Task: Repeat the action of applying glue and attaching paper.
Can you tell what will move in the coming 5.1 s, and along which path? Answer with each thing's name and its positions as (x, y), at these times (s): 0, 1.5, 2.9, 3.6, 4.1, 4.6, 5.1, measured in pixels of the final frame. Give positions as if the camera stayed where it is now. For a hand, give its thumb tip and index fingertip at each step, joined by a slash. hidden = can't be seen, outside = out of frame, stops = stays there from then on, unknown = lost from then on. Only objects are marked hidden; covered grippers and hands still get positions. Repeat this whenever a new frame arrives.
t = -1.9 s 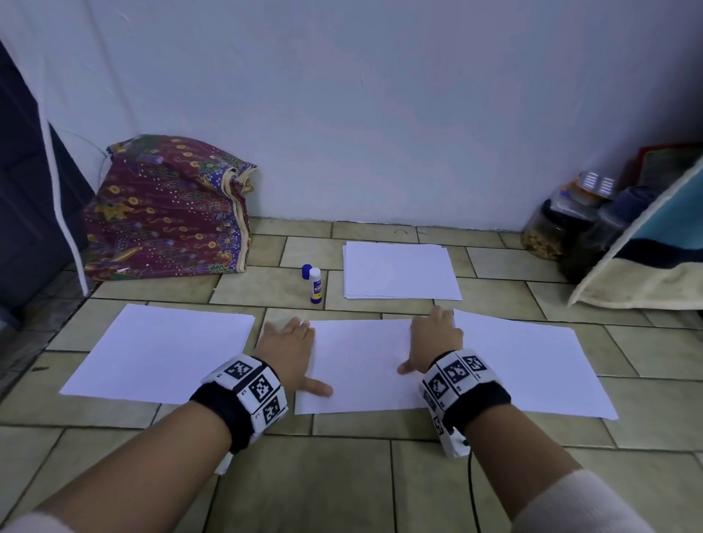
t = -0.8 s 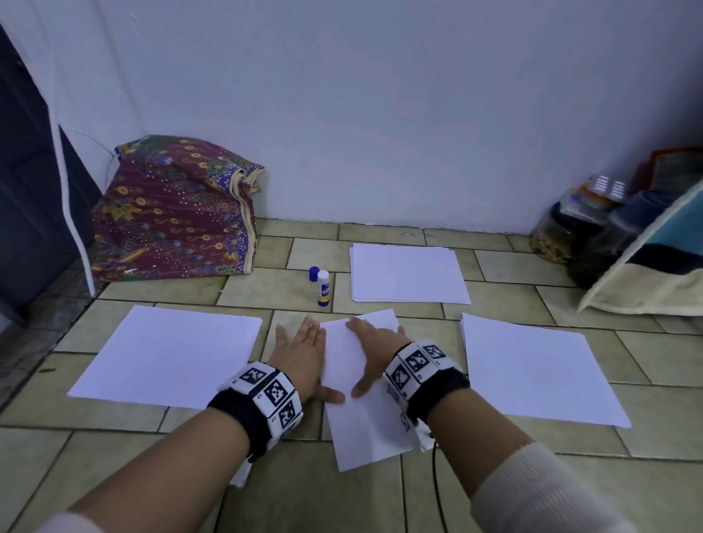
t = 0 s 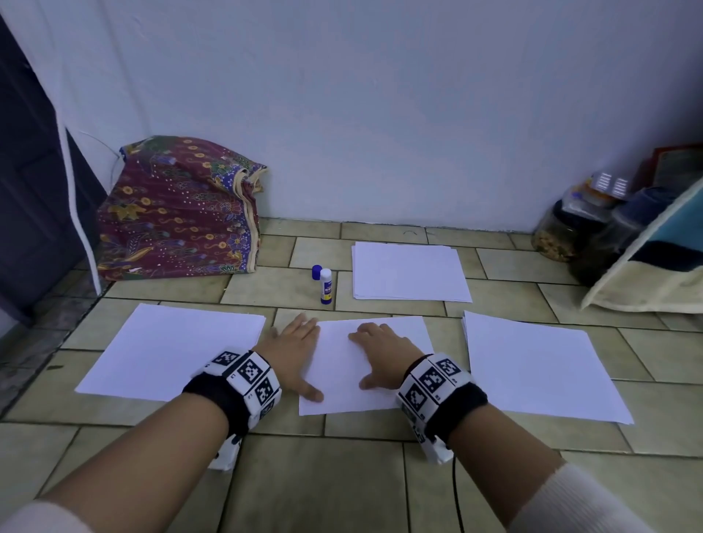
white paper sheet: (368, 363) (394, 345) (406, 272) (412, 274) stops
left hand: (321, 395)/(319, 320) (333, 417)/(321, 315) (322, 412)/(322, 317) (320, 406)/(320, 318) (242, 389)/(216, 317) (236, 362)/(214, 319) (222, 352)/(205, 318)
right hand: (359, 384)/(352, 331) (443, 360)/(430, 326) (429, 286)/(451, 265) (446, 424)/(471, 330) stops

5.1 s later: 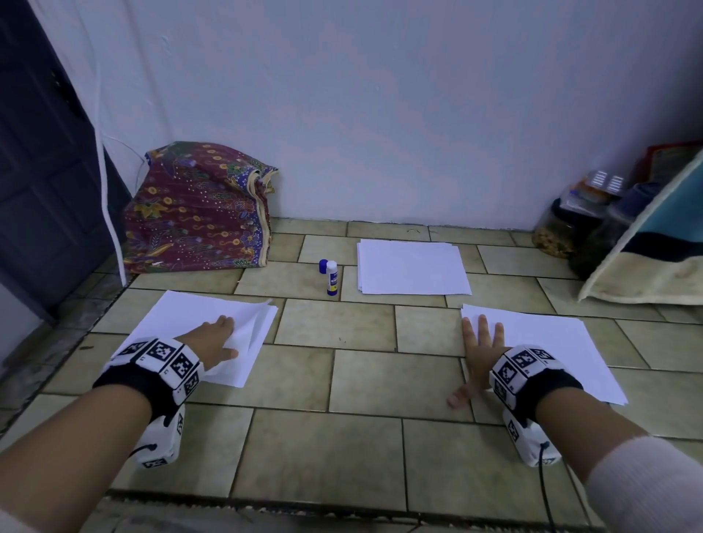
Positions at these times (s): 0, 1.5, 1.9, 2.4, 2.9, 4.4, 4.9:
white paper sheet: (194, 333) (196, 334) (196, 335) (196, 332) (197, 333) (331, 351) (332, 351)
glue stick: (332, 278) (332, 278) (332, 278) (332, 278) (332, 278) (332, 278) (354, 272)
left hand: (235, 336)/(220, 306) (242, 327)/(238, 318) (254, 365)/(255, 326) (256, 362)/(252, 341) (230, 346)/(231, 349) (331, 377)/(345, 326) (328, 378)/(345, 327)
right hand: (445, 405)/(470, 319) (445, 405)/(469, 319) (445, 405)/(470, 320) (446, 405)/(470, 320) (447, 405)/(470, 320) (353, 290)/(363, 278) (350, 273)/(353, 273)

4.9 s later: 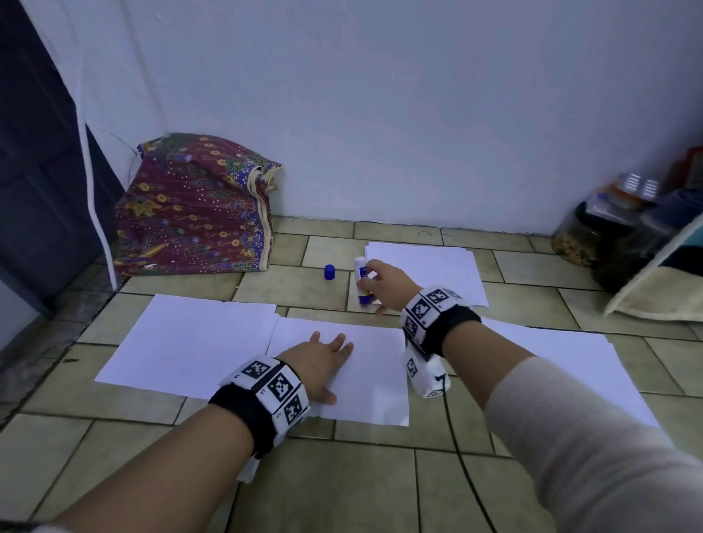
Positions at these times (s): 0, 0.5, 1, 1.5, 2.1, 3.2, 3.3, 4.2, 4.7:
white paper sheet: (338, 369) (345, 380) (348, 378) (350, 378) (350, 378) (343, 403) (345, 391) (351, 391) (350, 390)
glue stick: (362, 281) (407, 312) (385, 302) (396, 321) (425, 370) (407, 320) (403, 316) (374, 327) (402, 379)
left hand: (333, 399)/(352, 342) (370, 385)/(357, 335) (372, 388)/(362, 331) (372, 393)/(362, 335) (369, 388)/(364, 315) (371, 395)/(361, 342) (371, 377)/(361, 329) (368, 387)/(344, 322) (368, 388)/(347, 323)
right hand: (358, 282)/(362, 283) (401, 321)/(401, 306) (384, 309)/(381, 296) (394, 329)/(390, 315) (426, 374)/(416, 364) (398, 322)/(408, 313) (394, 318)/(401, 305) (369, 338)/(368, 320) (396, 391)/(392, 373)

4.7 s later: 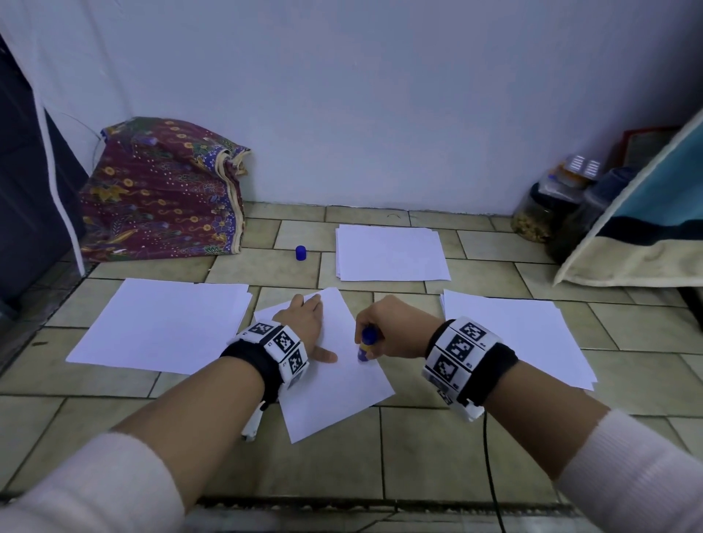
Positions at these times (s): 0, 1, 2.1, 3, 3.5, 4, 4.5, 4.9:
white paper sheet: (322, 360) (333, 371) (330, 372) (329, 370) (344, 377) (339, 375) stops
glue stick: (367, 344) (401, 307) (362, 299) (419, 339) (387, 297) (347, 286) (361, 314) (382, 352)
left hand: (338, 357)/(318, 299) (354, 375)/(345, 332) (353, 368)/(338, 322) (350, 366)/(388, 323) (353, 351)/(338, 308) (347, 364)/(334, 297) stops
right hand: (362, 355)/(358, 339) (394, 310)/(401, 300) (363, 300)/(358, 293) (418, 346)/(409, 335) (382, 299)/(384, 290) (343, 288)/(346, 281) (359, 319)/(356, 308) (379, 360)/(372, 348)

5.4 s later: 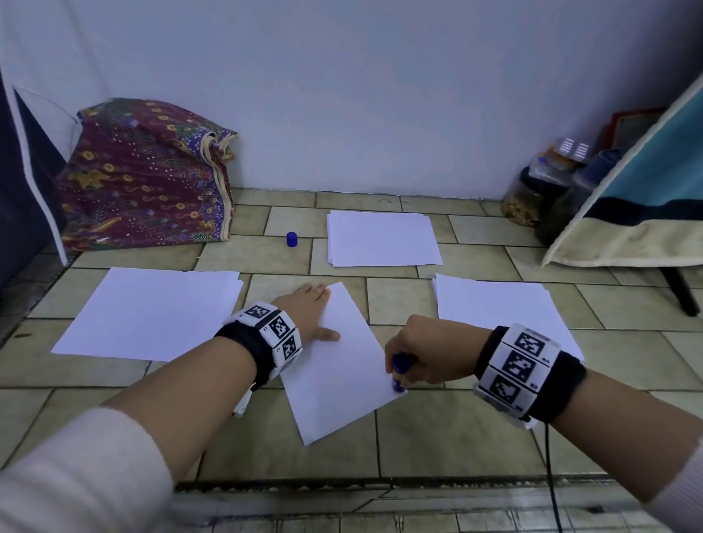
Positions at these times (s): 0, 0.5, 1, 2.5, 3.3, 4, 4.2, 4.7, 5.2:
white paper sheet: (330, 357) (338, 349) (339, 330) (339, 333) (339, 333) hidden hidden hidden hidden
white paper sheet: (505, 315) (505, 315) (505, 315) (501, 315) (418, 320) (370, 325) stops
glue stick: (400, 373) (397, 262) (322, 250) (299, 254) stops
left hand: (336, 332)/(325, 286) (308, 330)/(296, 297) (309, 359)/(292, 299) (301, 371)/(291, 298) (317, 364)/(303, 300) stops
right hand: (398, 378)/(386, 367) (400, 256)/(395, 268) (321, 258)/(321, 244) (447, 349)/(465, 291) (352, 314)/(360, 293) (323, 322)/(332, 304) (324, 325)/(330, 306) (323, 329)/(329, 310) (319, 331)/(331, 311)

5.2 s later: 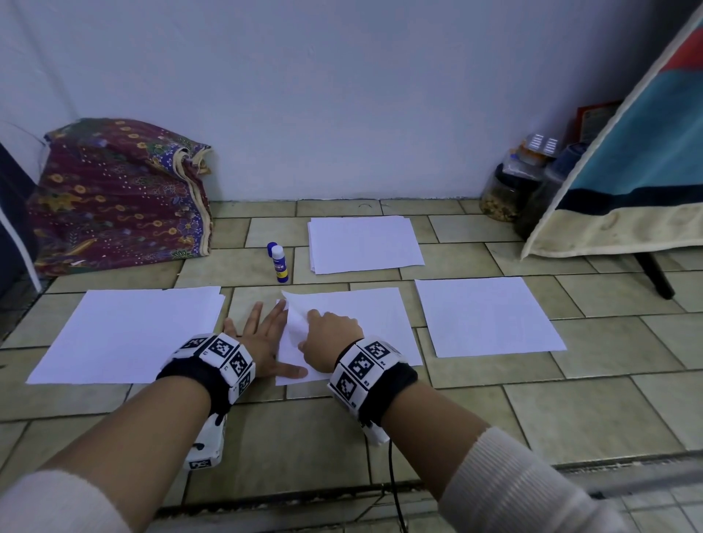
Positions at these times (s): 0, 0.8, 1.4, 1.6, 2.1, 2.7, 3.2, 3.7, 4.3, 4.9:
white paper sheet: (350, 332) (346, 332) (346, 333) (345, 332) (345, 332) (346, 333) (344, 332) (340, 334) (323, 361) (333, 359)
left hand: (304, 374)/(284, 308) (291, 381)/(266, 307) (292, 380)/(269, 307) (291, 381)/(269, 307) (278, 393)/(271, 306) (287, 372)/(281, 296) (283, 383)/(280, 305) (283, 383)/(278, 304) (310, 345)/(311, 311) (302, 371)/(288, 303)
right hand: (304, 341)/(315, 320) (304, 346)/(309, 324) (309, 340)/(307, 325) (311, 337)/(309, 327) (309, 343)/(308, 329) (308, 357)/(307, 326) (314, 349)/(310, 323) (349, 354)/(358, 285) (356, 346)/(352, 314) (309, 378)/(305, 299)

